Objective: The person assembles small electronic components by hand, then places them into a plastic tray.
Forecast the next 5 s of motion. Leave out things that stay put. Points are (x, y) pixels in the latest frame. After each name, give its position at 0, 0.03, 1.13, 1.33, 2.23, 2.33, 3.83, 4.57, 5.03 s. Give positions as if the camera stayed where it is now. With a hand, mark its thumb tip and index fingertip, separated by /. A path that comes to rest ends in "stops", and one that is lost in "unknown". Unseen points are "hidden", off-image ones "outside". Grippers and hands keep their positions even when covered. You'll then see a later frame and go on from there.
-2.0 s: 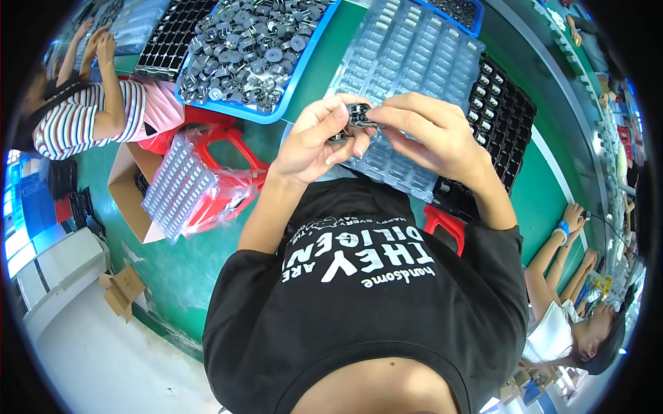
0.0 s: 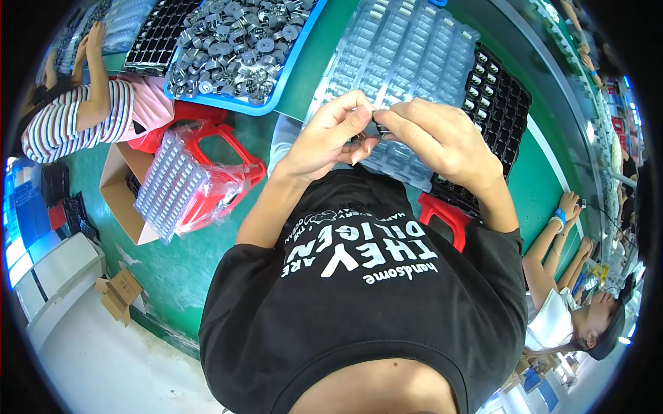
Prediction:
round grey pronged base: (354, 140) (354, 140) (334, 121) (328, 120) (302, 100) (305, 101) (342, 109) (345, 122) (347, 131)
left hand: (364, 102)/(374, 121) (364, 102)/(375, 120) (351, 134)/(366, 113) (341, 134)/(357, 102) (282, 105)/(292, 86) (286, 105)/(291, 86) (336, 132)/(322, 99) (344, 142)/(334, 110) (347, 152)/(335, 120)
right hand: (396, 135)/(386, 112) (396, 134)/(384, 111) (464, 178)/(465, 174) (471, 136)/(473, 131) (383, 16)/(381, 11) (380, 18)/(377, 11) (361, 120)/(346, 100) (369, 129)/(351, 112) (373, 136)/(354, 122)

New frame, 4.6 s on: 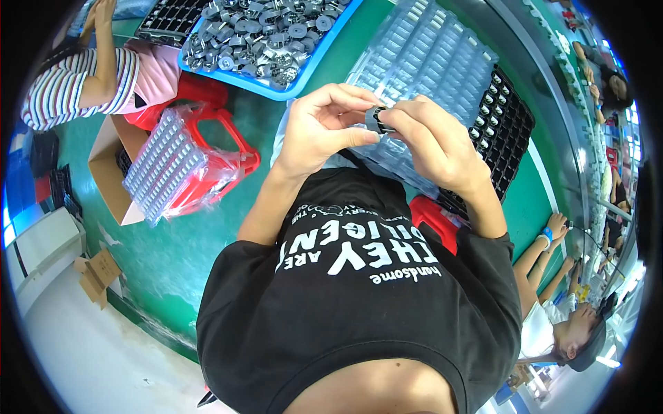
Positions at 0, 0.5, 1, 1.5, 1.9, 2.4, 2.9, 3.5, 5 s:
round grey pronged base: (376, 120) (378, 129) (386, 150) (390, 172) (391, 181) (401, 160) (455, 187) hidden hidden
small silver component: hidden hidden (397, 152) (400, 175) (401, 183) (409, 160) hidden hidden hidden
left hand: (372, 139)/(367, 107) (372, 150)/(367, 117) (378, 173)/(372, 140) (386, 196)/(384, 158) (385, 201)/(385, 164) (398, 181)/(389, 157) (372, 126)/(373, 111) (312, 73)/(303, 57) (302, 52)/(296, 40)
right hand: (397, 130)/(388, 111) (400, 138)/(391, 121) (400, 161)/(399, 142) (408, 184)/(413, 162) (408, 196)/(414, 173) (412, 177)/(417, 156) (457, 193)/(462, 190) (456, 202)/(460, 198) (410, 24)/(411, 17)

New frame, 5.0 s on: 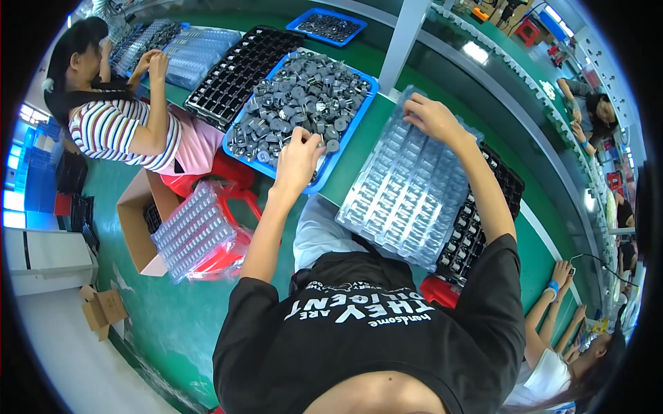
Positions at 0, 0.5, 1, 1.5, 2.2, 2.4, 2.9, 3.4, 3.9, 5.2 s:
round grey pronged base: hidden hidden (365, 136) (375, 153) (384, 166) (386, 167) (481, 155) hidden hidden hidden
small silver component: hidden hidden (405, 130) (396, 163) (396, 170) (397, 171) hidden hidden hidden hidden
round grey pronged base: hidden hidden hidden hidden hidden hidden hidden hidden (346, 172) (362, 168)
left hand: (323, 151)/(319, 141) (283, 116)/(296, 116) (354, 126)/(369, 129) (368, 155)/(378, 141) (379, 171)/(384, 154) (384, 174)/(387, 156) (383, 176)/(380, 152) (357, 166)/(358, 151) (363, 179)/(365, 161) (371, 178)/(360, 156)
right hand: (408, 121)/(409, 114) (405, 118)/(409, 110) (404, 132)/(403, 124) (397, 174)/(400, 154) (396, 179)/(400, 162) (396, 179)/(400, 162) (484, 158)/(485, 157) (502, 171)/(503, 170) (417, 112)/(415, 106) (385, 175)/(381, 156)

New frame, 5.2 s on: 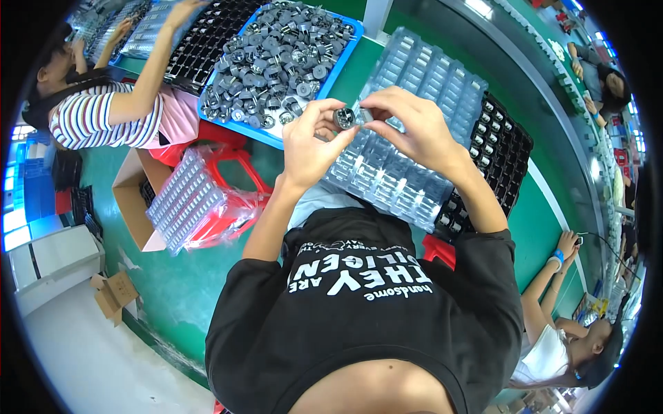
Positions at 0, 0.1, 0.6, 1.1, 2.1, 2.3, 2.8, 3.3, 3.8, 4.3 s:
round grey pronged base: (345, 118) (346, 121) (351, 130) (355, 132) (356, 133) (356, 134) (357, 137) (359, 133) (479, 131) hidden
small silver component: (365, 115) (363, 124) (363, 132) (368, 135) (369, 135) (369, 135) (370, 137) (370, 132) hidden hidden
round grey pronged base: (324, 134) (325, 137) (334, 144) (338, 145) (342, 147) hidden hidden hidden (320, 120) (332, 130)
left hand: (356, 129)/(342, 105) (353, 132)/(341, 107) (353, 140)/(348, 114) (361, 142)/(353, 117) (362, 144)/(356, 120) unknown
right hand: (370, 125)/(364, 103) (368, 134)/(364, 114) (366, 140)/(362, 121) (372, 145)/(368, 125) (374, 144)/(370, 125) unknown

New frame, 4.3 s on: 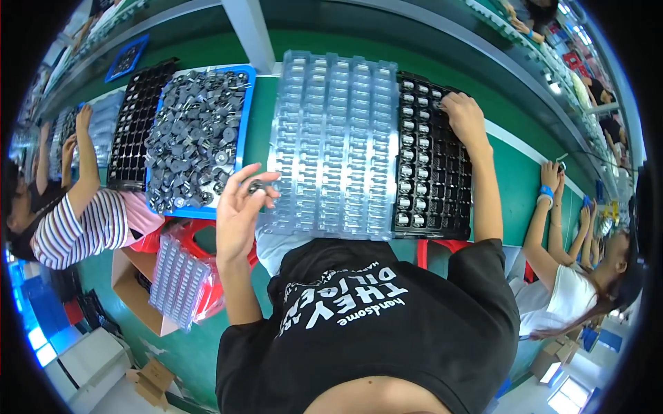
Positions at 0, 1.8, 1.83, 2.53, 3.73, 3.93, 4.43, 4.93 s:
round grey pronged base: (255, 188) (268, 188) (267, 188) (270, 187) (280, 213) (278, 217) stops
small silver component: hidden hidden hidden (327, 70) (289, 212) (289, 213) (287, 206) (283, 209)
left hand: (261, 192)/(261, 168) (252, 188)/(266, 172) (252, 189)/(265, 173) (259, 193)/(264, 174) (269, 222)/(266, 197) (269, 222)/(268, 199) (265, 222)/(266, 199) (261, 222)/(265, 196)
right hand: (447, 106)/(447, 105) (326, 80)/(323, 74) (326, 80)/(323, 73) (325, 73)/(323, 64) (294, 227)/(273, 209) (294, 225)/(274, 207) (294, 221)/(275, 197) (289, 221)/(272, 201)

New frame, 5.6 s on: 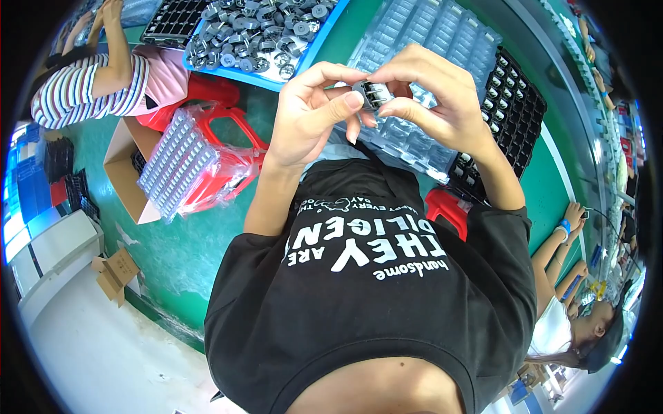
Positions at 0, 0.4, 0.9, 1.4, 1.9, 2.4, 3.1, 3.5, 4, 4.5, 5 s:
round grey pronged base: (368, 95) (368, 85) (519, 96) hidden hidden hidden hidden hidden hidden hidden hidden
round grey pronged base: hidden hidden hidden hidden hidden hidden (336, 31) (404, 65) (411, 76) (407, 77) (402, 78)
small silver component: hidden hidden hidden hidden hidden hidden (409, 25) (431, 76) (427, 82) (422, 82) (415, 84)
round grey pronged base: hidden hidden hidden hidden hidden hidden (316, 63) (377, 85) (381, 93) (380, 95) (377, 98)
left hand: (352, 96)/(362, 73) (357, 94)/(352, 70) (273, 50)/(265, 31) (292, 52)/(284, 38) (287, 46)/(284, 33) (280, 46)/(281, 34) (331, 34)/(334, 17) (398, 70)/(402, 49) (407, 86)/(407, 60) (403, 83)/(406, 59) (398, 85)/(403, 63)
right hand: (382, 108)/(375, 76) (381, 95)/(369, 73) (524, 104)/(525, 101) (519, 110)/(519, 105) (459, 11)/(457, 6) outside (410, 23)/(405, 13) (426, 88)/(433, 60) (420, 95)/(429, 70) (415, 95)/(426, 70) (411, 96)/(421, 71)

